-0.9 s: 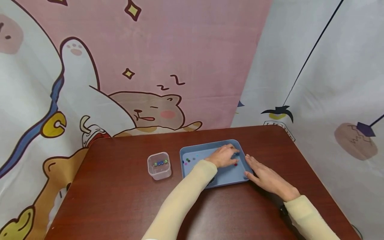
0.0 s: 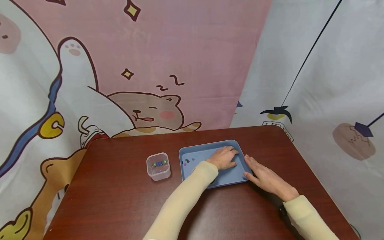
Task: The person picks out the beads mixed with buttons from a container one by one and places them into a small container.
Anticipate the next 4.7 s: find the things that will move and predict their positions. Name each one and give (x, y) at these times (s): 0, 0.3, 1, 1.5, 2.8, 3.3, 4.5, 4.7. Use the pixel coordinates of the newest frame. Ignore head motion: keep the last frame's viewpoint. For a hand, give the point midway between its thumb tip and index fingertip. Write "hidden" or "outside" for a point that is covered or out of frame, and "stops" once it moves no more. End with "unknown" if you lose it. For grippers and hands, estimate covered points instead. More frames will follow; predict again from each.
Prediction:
blue bead: hidden hidden hidden hidden (215, 146) (202, 143) (164, 153) (161, 156)
left hand: (243, 159) (242, 158) (241, 161) (241, 161) (221, 148) (207, 145) (170, 154) (166, 157)

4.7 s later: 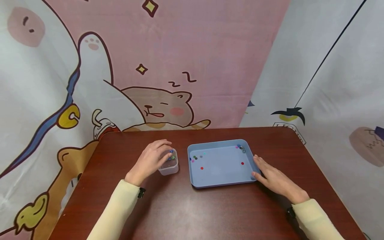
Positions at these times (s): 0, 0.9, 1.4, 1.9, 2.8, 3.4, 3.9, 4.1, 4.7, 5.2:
blue bead: (172, 151) (167, 159) hidden hidden (162, 163) stops
left hand: (176, 153) (172, 161) (174, 158) (186, 155) (230, 151) (246, 146) (253, 154) stops

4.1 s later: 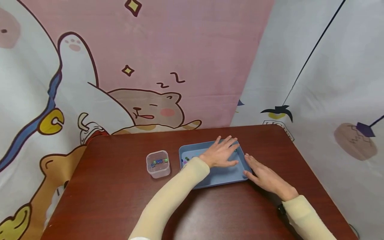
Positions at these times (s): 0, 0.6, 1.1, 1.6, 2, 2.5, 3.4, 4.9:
gray-green bead: hidden hidden hidden hidden (239, 157) (238, 156) (238, 153) (176, 147)
left hand: (243, 154) (246, 154) (244, 153) (243, 156) (243, 158) (244, 157) (242, 155) (181, 149)

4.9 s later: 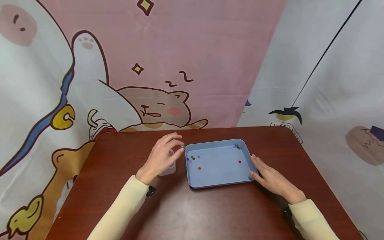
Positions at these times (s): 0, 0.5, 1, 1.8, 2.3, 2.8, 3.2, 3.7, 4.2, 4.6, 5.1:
gray-green bead: (182, 146) (167, 153) (166, 158) hidden hidden hidden hidden hidden hidden hidden hidden
gray-brown bead: (240, 148) (240, 148) (240, 148) (240, 148) (240, 148) (240, 148) (240, 148) hidden hidden hidden (241, 156)
left hand: (188, 148) (172, 155) (169, 160) (187, 154) (219, 149) (241, 153) (245, 153) (247, 150) (248, 151) (248, 155) (247, 159)

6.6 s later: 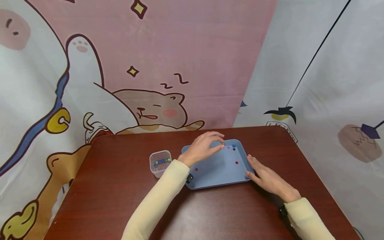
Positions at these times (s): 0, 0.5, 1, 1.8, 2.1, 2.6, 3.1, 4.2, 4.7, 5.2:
gray-brown bead: (223, 143) (209, 140) (188, 143) (166, 156) (163, 158) (162, 161) hidden (156, 168) stops
left hand: (229, 146) (214, 142) (193, 145) (170, 158) (167, 160) (166, 162) (171, 160) (224, 152) (236, 145) (240, 147)

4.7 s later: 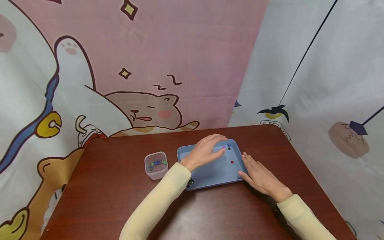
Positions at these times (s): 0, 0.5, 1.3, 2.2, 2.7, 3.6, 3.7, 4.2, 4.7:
left hand: (231, 145) (235, 147) (239, 150) (234, 151) (233, 152) (233, 152) (232, 151) (234, 147) (229, 145)

